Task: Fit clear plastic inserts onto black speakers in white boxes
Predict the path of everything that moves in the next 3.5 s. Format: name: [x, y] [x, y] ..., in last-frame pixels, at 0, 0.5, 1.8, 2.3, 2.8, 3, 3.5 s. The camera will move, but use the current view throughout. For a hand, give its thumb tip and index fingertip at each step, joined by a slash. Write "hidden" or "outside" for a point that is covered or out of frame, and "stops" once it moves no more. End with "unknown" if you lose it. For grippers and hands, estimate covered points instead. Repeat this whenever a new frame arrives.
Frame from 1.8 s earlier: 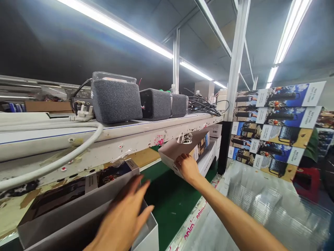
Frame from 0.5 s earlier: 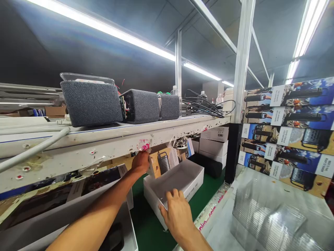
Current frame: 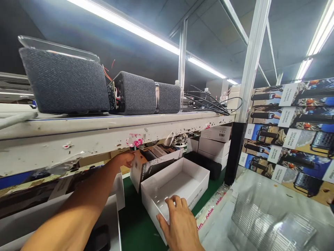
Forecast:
white open box tray: [176, 190] [177, 191] [156, 219] stops
printed box lid: [159, 160] [156, 162] [138, 175] stops
black cylindrical speaker: [99, 238] [99, 238] [99, 238] outside outside outside outside
right hand: [165, 214]/[165, 202] [164, 227]/[169, 208] unknown

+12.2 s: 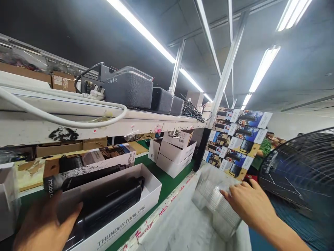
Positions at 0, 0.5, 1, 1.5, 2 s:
black cylindrical speaker: [102, 208] [108, 204] [109, 203] [100, 202] [97, 204]
clear plastic insert: hidden hidden [176, 181] [146, 176] [131, 184]

